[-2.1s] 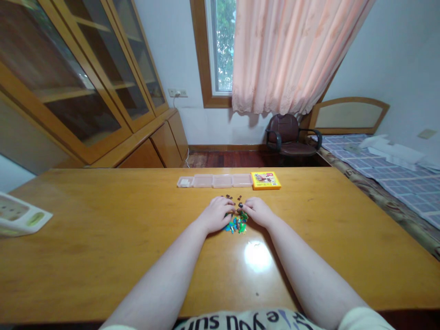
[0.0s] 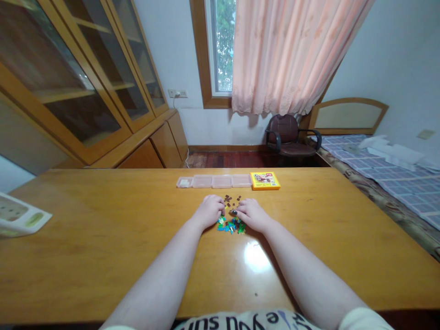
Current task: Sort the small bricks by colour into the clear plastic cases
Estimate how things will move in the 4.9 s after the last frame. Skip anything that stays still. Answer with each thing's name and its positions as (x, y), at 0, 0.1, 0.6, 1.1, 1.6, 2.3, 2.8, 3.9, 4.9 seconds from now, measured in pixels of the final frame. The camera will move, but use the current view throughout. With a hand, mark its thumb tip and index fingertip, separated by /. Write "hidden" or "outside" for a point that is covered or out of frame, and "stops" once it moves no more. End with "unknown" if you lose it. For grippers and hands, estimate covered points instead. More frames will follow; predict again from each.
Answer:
left hand: (221, 210)/(225, 216) (221, 210)/(224, 215) (221, 210)/(224, 215) (221, 210)/(227, 214) (221, 208)/(227, 210) (217, 208)/(222, 212) (225, 215)/(235, 219) (227, 224)/(235, 218) (230, 226)/(236, 217)
right hand: (234, 214)/(236, 219) (232, 218)/(235, 223) (231, 220)/(237, 227) (240, 205)/(241, 213) (240, 204)/(242, 212) (239, 208)/(243, 217) (238, 210)/(241, 218) (248, 220)/(243, 218) (248, 212)/(242, 208)

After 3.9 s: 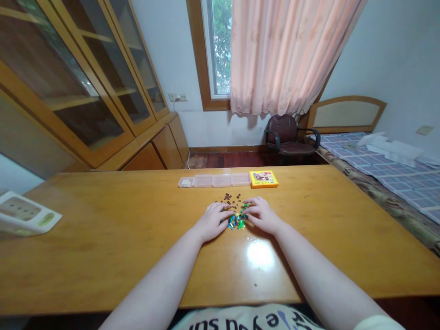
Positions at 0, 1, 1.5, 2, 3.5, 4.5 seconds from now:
left hand: (228, 220)/(235, 215) (230, 221)/(236, 214) (229, 223)/(235, 213) (217, 218)/(225, 217) (224, 221)/(232, 213) (224, 220)/(232, 215)
right hand: (247, 215)/(242, 214) (248, 208)/(242, 205) (247, 214)/(240, 213) (246, 218)/(238, 217) (247, 213)/(241, 214) (249, 213)/(242, 211)

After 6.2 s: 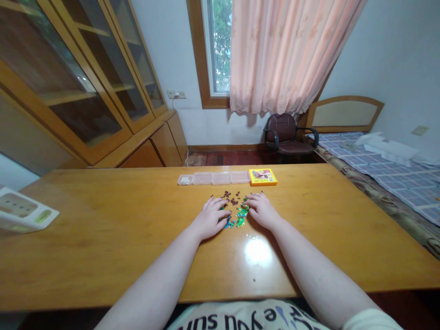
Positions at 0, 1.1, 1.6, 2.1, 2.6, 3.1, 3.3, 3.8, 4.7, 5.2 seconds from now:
left hand: (226, 219)/(231, 215) (229, 221)/(233, 218) (223, 226)/(234, 226) (223, 227)/(233, 227) (222, 227)/(232, 230) (222, 219)/(232, 213) (221, 220)/(232, 214) (223, 220)/(231, 210) (224, 229)/(236, 224) (230, 235)/(239, 218)
right hand: (250, 208)/(242, 205) (248, 212)/(241, 211) (249, 214)/(241, 212) (247, 219)/(239, 219) (243, 226)/(234, 223) (237, 226)/(231, 214) (238, 225)/(233, 216) (237, 224)/(233, 211) (242, 217)/(239, 217) (246, 215)/(241, 216)

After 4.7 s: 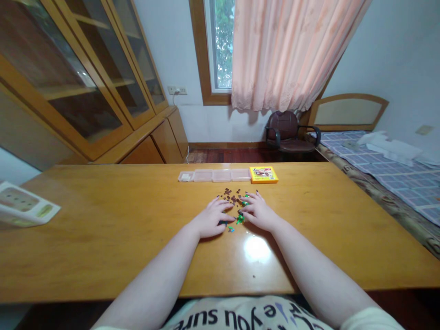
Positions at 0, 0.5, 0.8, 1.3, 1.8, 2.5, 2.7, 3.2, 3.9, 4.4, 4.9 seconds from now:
left hand: (224, 226)/(235, 221) (230, 232)/(239, 215) (228, 218)/(232, 206) (220, 215)/(228, 212) (219, 213)/(228, 205) (226, 224)/(236, 221) (227, 226)/(240, 220) (229, 225)/(240, 219) (229, 226)/(239, 222) (225, 215)/(232, 208) (222, 211)/(225, 198)
right hand: (242, 214)/(239, 214) (246, 212)/(241, 213) (246, 211)/(243, 214) (238, 227)/(230, 219) (242, 212)/(238, 207) (247, 211)/(245, 214) (247, 214)/(244, 217) (246, 214)/(239, 210) (246, 213)/(242, 214) (244, 217)/(237, 211) (241, 216)/(236, 205)

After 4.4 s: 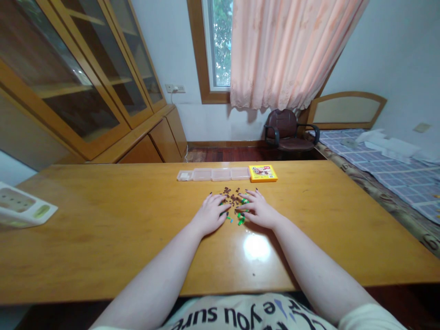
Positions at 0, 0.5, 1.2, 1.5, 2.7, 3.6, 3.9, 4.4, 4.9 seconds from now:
small brown bricks: (232, 198) (232, 198) (232, 198) (232, 198) (232, 193) (232, 192) (229, 193) (227, 190) (219, 194)
left hand: (225, 214)/(231, 207) (222, 210)/(225, 197) (225, 220)/(224, 201) (226, 223)/(227, 203) (234, 216)/(235, 203) (233, 211)/(225, 197) (218, 198)/(213, 186) (203, 190)/(206, 185) (205, 191)/(207, 185)
right hand: (244, 215)/(237, 210) (241, 214)/(236, 204) (241, 212)/(240, 198) (241, 211)/(238, 200) (234, 214)/(231, 202) (234, 211)/(234, 198) (231, 212)/(231, 195) (219, 190)/(237, 181) (217, 193)/(214, 189)

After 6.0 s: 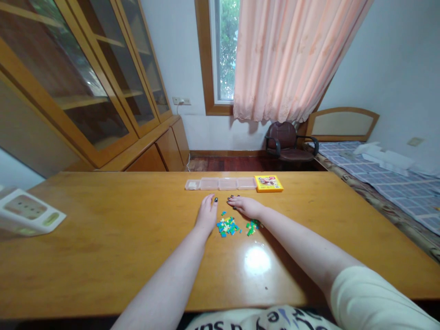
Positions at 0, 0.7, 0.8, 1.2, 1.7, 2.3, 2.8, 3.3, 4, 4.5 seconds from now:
small brown bricks: (238, 203) (267, 204) (268, 205) (268, 205) (265, 205) (267, 202) (268, 196) stops
right hand: (235, 208)/(227, 204) (275, 208)/(277, 194) (277, 214)/(282, 200) (257, 237)/(266, 218) (258, 219)/(265, 203) (257, 202)/(282, 198) (263, 195)/(286, 193) (265, 198)/(288, 194) (261, 201)/(277, 192) (269, 196)/(271, 186)

